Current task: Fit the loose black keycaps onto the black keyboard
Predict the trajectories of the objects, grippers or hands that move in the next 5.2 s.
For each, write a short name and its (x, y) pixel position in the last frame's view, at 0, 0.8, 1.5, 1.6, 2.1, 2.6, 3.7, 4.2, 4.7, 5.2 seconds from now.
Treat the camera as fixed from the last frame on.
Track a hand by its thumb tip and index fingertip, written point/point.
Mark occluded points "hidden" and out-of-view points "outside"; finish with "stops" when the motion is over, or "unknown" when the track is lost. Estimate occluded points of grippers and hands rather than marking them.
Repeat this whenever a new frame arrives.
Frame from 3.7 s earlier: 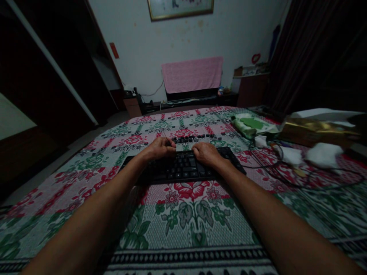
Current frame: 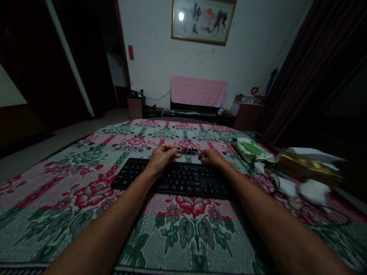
thin metal keycap prying tool with dark handle: (165, 147) (167, 149) (175, 158) (175, 158) (179, 159) (182, 161) (182, 152) (184, 145) (176, 147) (176, 151)
left hand: (179, 149)/(174, 148) (180, 150)/(176, 150) (186, 164)/(184, 160) (186, 165)/(184, 160) (187, 167)/(186, 163) (187, 167)/(188, 166) (190, 162)/(188, 160) (188, 156)/(188, 154) (188, 151)/(181, 149) (190, 152)/(184, 151)
right hand: (203, 160)/(200, 156) (200, 155)/(198, 151) (198, 162)/(194, 160) (198, 163)/(194, 161) (197, 164)/(194, 163) (198, 164)/(194, 163) (198, 164)/(194, 163) (198, 164)/(194, 163) (189, 163)/(186, 156) (189, 159)/(187, 155)

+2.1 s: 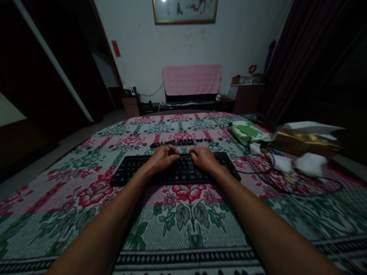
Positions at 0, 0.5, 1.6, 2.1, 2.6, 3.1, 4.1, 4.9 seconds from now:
thin metal keycap prying tool with dark handle: (171, 151) (175, 152) (174, 144) (174, 136) (165, 140) (166, 143) (157, 141) (159, 141)
black keycap: hidden hidden hidden hidden (177, 148) (180, 149) (196, 143) (196, 141)
left hand: (180, 158)/(179, 154) (180, 158)/(182, 157) (183, 152)/(181, 150) (179, 146)/(179, 145) (177, 142)/(171, 141) (179, 142)/(174, 142) (169, 136)/(165, 137) (170, 138)/(167, 139)
right hand: (192, 153)/(189, 153) (192, 153)/(189, 153) (192, 153)/(189, 153) (192, 153)/(189, 153) (181, 153)/(178, 147) (181, 150)/(180, 145) (199, 143)/(197, 143) (198, 141)/(199, 143)

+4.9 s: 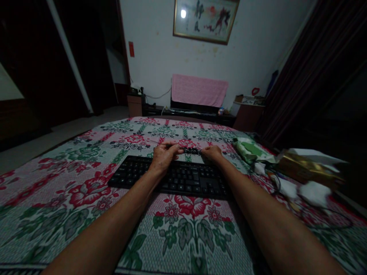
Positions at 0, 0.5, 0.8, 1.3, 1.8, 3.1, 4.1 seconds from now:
thin metal keycap prying tool with dark handle: (168, 146) (169, 146) (168, 146) (169, 147) (176, 155) (189, 158) (189, 152)
left hand: (180, 144)/(177, 144) (181, 145)/(177, 145) (181, 145)/(177, 145) (183, 147)/(179, 147) (189, 161)/(186, 158) (196, 168)/(196, 165) (196, 163)/(194, 159)
right hand: (203, 151)/(203, 153) (204, 150)/(204, 155) (204, 150)/(203, 154) (205, 150)/(204, 155) (206, 158)/(203, 160) (204, 161)/(201, 163) (204, 161)/(202, 164)

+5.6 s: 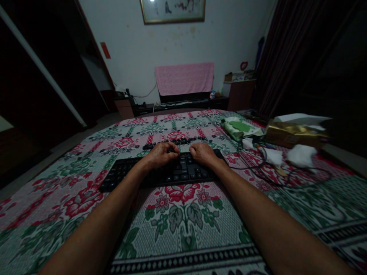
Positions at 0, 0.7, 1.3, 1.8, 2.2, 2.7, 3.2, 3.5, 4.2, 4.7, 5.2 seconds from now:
thin metal keycap prying tool with dark handle: (171, 149) (171, 149) (173, 150) (169, 152) (171, 149) (173, 144) (162, 142) (158, 144) (155, 146) stops
black keycap: hidden hidden hidden hidden hidden hidden (179, 155) (178, 157) (195, 141) stops
left hand: (179, 156)/(178, 152) (179, 157)/(178, 152) (179, 159)/(180, 156) (179, 157)/(178, 154) (178, 154)/(178, 152) (182, 150)/(180, 149) (171, 148)/(169, 146) (169, 149)/(167, 147) stops
right hand: (191, 149)/(191, 152) (192, 149)/(191, 153) (192, 149)/(192, 153) (191, 147)/(189, 150) (184, 150)/(178, 150) (186, 150)/(181, 150) (187, 153)/(179, 153) (183, 158)/(179, 157) (195, 142)/(194, 145) (197, 140)/(196, 140) (198, 142)/(195, 140)

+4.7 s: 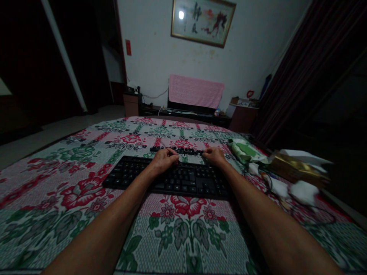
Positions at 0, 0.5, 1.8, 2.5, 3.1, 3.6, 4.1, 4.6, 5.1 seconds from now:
thin metal keycap prying tool with dark handle: (169, 152) (169, 153) (199, 159) (226, 156) (227, 159) (232, 159) (218, 158) (207, 161) (201, 159)
left hand: (179, 157)/(177, 155) (179, 157)/(177, 155) (203, 166)/(205, 152) (183, 161)/(183, 150) (176, 166)/(176, 163) (186, 166)/(186, 161) (188, 169)/(189, 167) stops
right hand: (205, 154)/(203, 153) (206, 156)/(202, 153) (202, 168)/(197, 161) (216, 161)/(216, 158) (219, 160)/(220, 159) (223, 160)/(225, 158) (210, 161)/(210, 157) (201, 166)/(200, 162) (197, 166)/(196, 165)

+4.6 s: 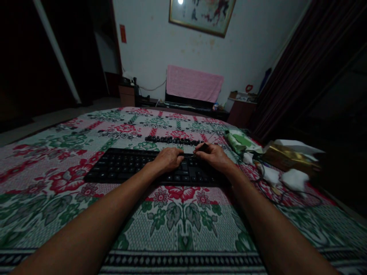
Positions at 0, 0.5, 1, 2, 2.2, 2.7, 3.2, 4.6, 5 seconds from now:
thin metal keycap prying tool with dark handle: (202, 148) (197, 147) (196, 147) (194, 146) (195, 146) (198, 146) (202, 143) hidden hidden
black keycap: hidden hidden hidden hidden hidden hidden (191, 154) (189, 152) (207, 143)
left hand: (183, 157)/(184, 157) (183, 157)/(186, 155) (184, 156)/(188, 155) (182, 157)/(187, 156) (182, 157)/(187, 157) (188, 159)/(188, 159) (189, 158)/(192, 153) (188, 153)/(189, 153) (186, 152)/(185, 149)
right hand: (196, 153)/(195, 150) (192, 154)/(191, 153) (193, 155)/(191, 156) (191, 154)/(189, 154) (189, 151)/(188, 150) (195, 147)/(193, 148) (196, 142)/(196, 144) (191, 154)/(187, 152) (209, 145)/(208, 145)

